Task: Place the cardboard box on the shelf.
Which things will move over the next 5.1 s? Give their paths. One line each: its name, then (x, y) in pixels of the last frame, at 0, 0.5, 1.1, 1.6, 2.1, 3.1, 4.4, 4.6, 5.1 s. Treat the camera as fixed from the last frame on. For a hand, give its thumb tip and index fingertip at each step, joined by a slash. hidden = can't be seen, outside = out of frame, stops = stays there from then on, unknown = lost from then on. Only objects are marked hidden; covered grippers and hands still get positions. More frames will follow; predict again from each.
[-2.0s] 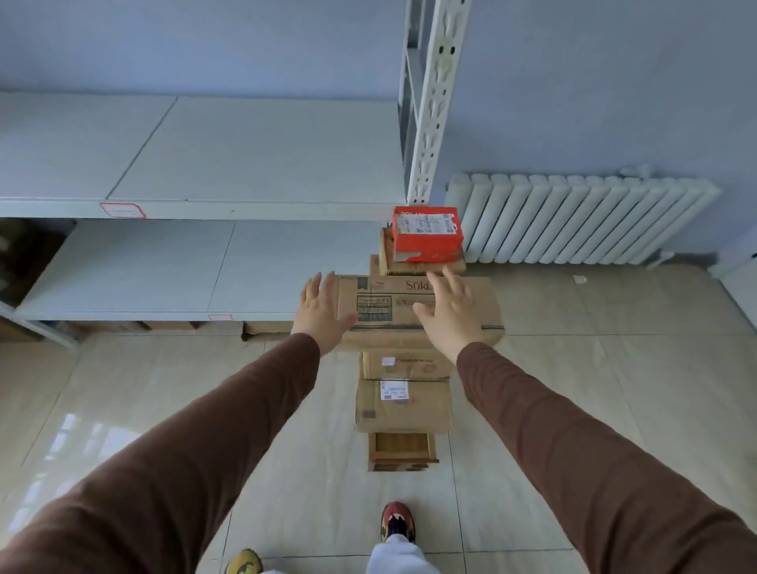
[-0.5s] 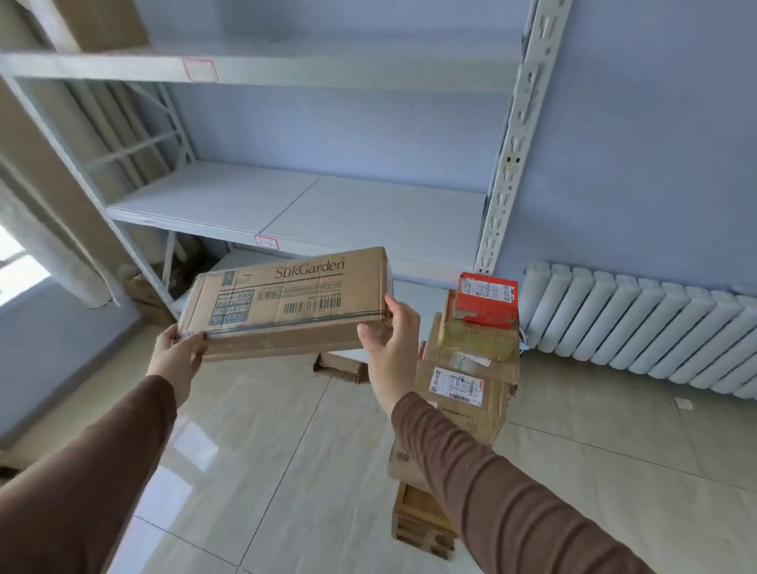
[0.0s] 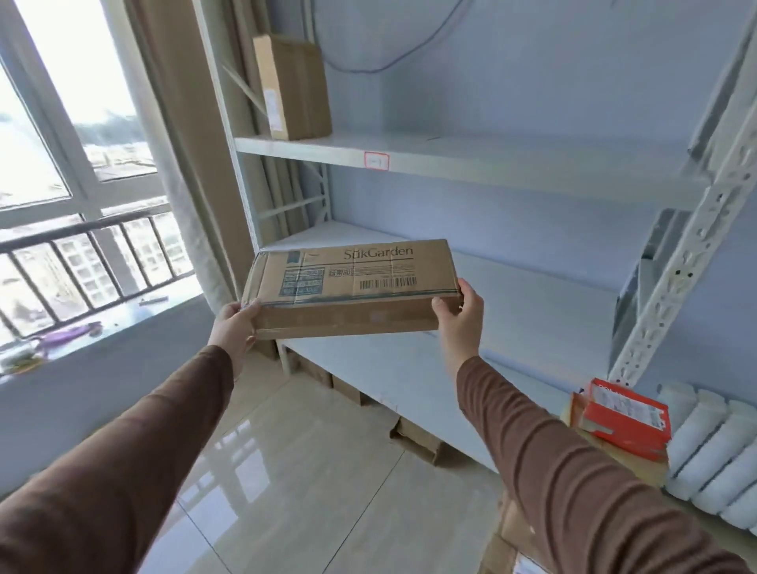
long SukGarden cardboard box: (352, 286) (229, 163) (103, 119) (90, 113) (103, 117) (11, 106) hidden hidden hidden
left hand: (262, 300)/(261, 302) (139, 205)/(146, 214) (108, 153)/(54, 132) (132, 154)/(58, 123) outside (69, 142)/outside unknown
right hand: (435, 299)/(456, 281) (317, 143)/(334, 129) (123, 131)/(149, 124) (107, 147)/(126, 126) (212, 139)/(228, 168) (39, 170)/(76, 139) unknown

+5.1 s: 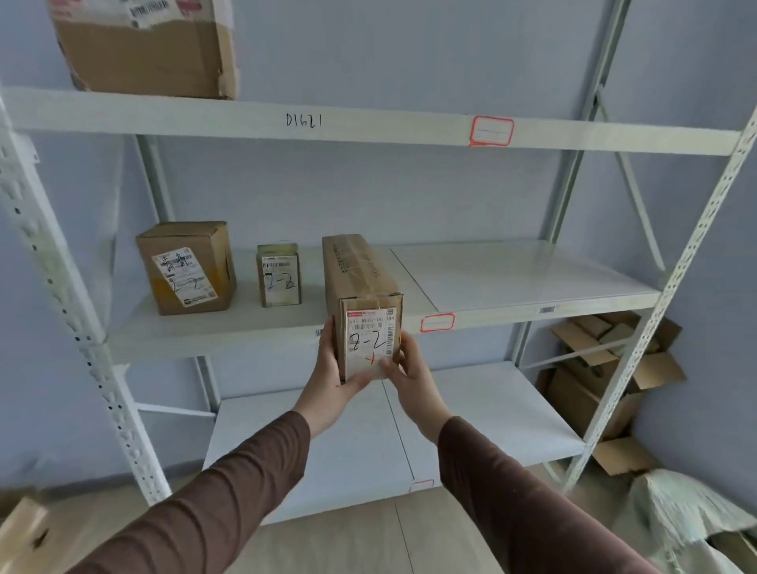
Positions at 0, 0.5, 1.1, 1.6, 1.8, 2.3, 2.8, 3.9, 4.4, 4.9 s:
long SukGarden cardboard box: (361, 305) (352, 265) (346, 257) stops
left hand: (370, 371)/(340, 313) (353, 317)/(337, 278) (351, 304)/(330, 261) (343, 297)/(323, 254) (344, 297)/(321, 257) (356, 335)/(341, 286) outside unknown
right hand: (388, 361)/(389, 334) (373, 310)/(373, 291) (358, 299)/(362, 279) (354, 292)/(360, 273) (355, 293)/(363, 271) (373, 328)/(394, 303) outside unknown

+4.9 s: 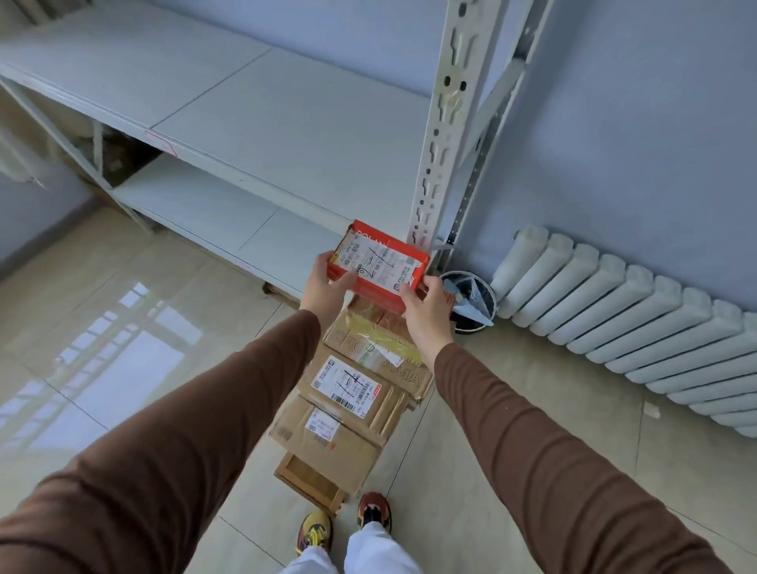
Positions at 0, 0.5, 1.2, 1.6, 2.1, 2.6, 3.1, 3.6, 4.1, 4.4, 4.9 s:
small red box: (378, 265) (22, 243) hidden hidden hidden hidden hidden hidden hidden hidden hidden
left hand: (353, 267)/(340, 255) (6, 264)/outside unknown
right hand: (404, 283)/(412, 280) (105, 249)/(146, 208) unknown

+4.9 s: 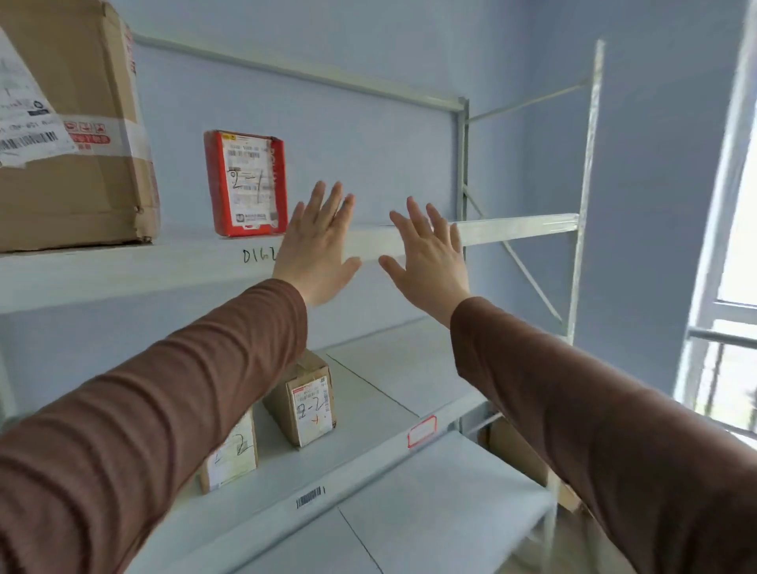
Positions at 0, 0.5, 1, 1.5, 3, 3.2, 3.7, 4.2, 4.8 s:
left hand: (360, 250)/(346, 190) (731, 534)/(716, 415) unknown
right hand: (384, 254)/(396, 212) outside unknown

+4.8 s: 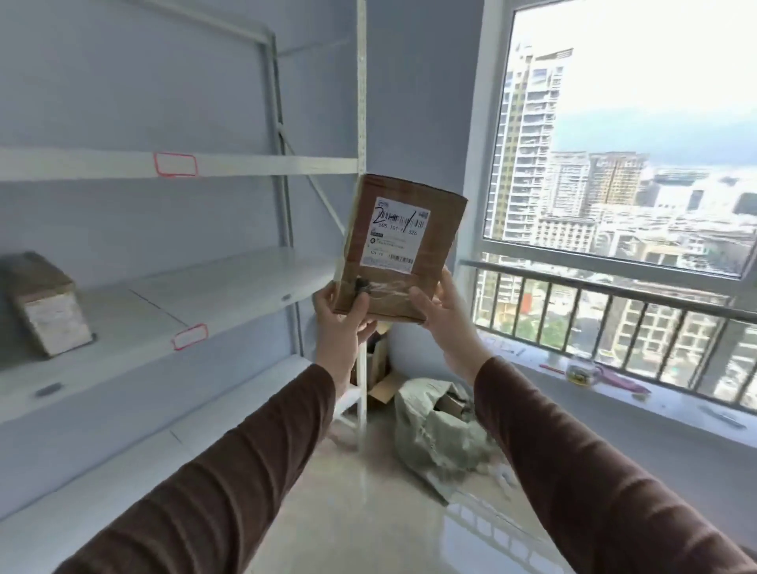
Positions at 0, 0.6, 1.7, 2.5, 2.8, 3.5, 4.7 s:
flat taped brown cardboard box: (399, 249) (146, 99) (71, 91) (66, 92) (68, 90) hidden hidden
left hand: (369, 298)/(346, 288) (121, 161)/(90, 130) (57, 138)/(23, 122) (61, 129)/outside (67, 113)/(13, 48) (339, 265)/(339, 222) unknown
right hand: (413, 288)/(421, 261) (180, 148)/(180, 136) (103, 122)/(109, 117) (102, 124)/(127, 99) (121, 126)/(141, 95) (349, 272)/(369, 232) unknown

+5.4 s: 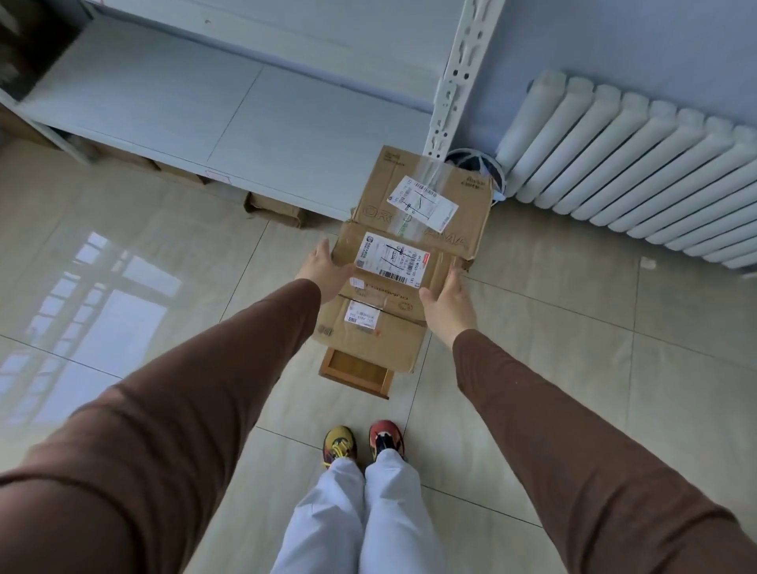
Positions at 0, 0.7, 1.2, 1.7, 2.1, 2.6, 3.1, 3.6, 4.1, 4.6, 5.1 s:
narrow cardboard box with white shipping label: (392, 265) (254, 215) hidden hidden hidden hidden hidden hidden hidden hidden hidden
left hand: (352, 263)/(328, 241) (191, 215)/(159, 209) unknown
right hand: (425, 287)/(460, 267) (325, 224)/(349, 198) unknown

